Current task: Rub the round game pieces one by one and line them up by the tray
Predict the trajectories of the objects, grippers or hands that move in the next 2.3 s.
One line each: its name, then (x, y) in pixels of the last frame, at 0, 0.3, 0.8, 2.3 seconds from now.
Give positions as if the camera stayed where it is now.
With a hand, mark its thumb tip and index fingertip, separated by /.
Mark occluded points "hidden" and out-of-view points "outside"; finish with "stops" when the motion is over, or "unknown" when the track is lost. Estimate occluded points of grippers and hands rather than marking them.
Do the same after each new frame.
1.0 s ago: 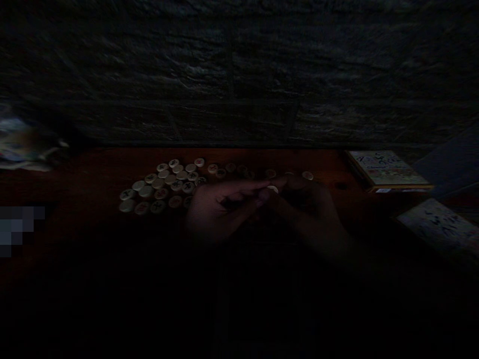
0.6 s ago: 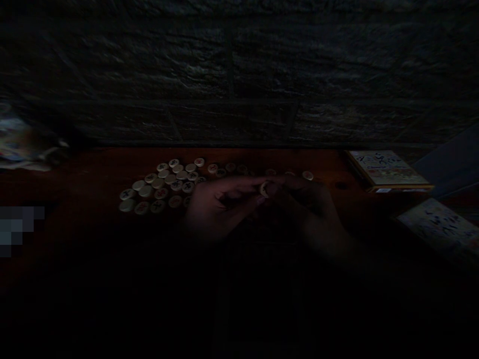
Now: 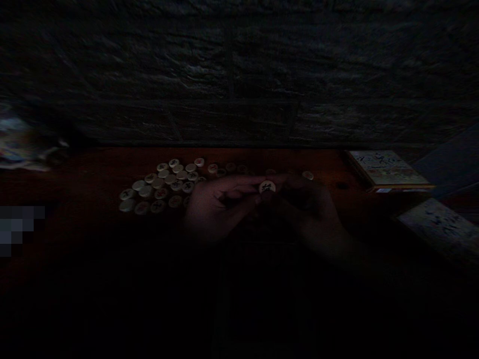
left hand: (265, 197)/(269, 180) (268, 197)/(269, 180) (262, 187)/(264, 179) (263, 189)/(255, 180)
right hand: (259, 196)/(256, 186) (261, 190)/(262, 179) (266, 187)/(264, 181) (258, 201)/(259, 181)

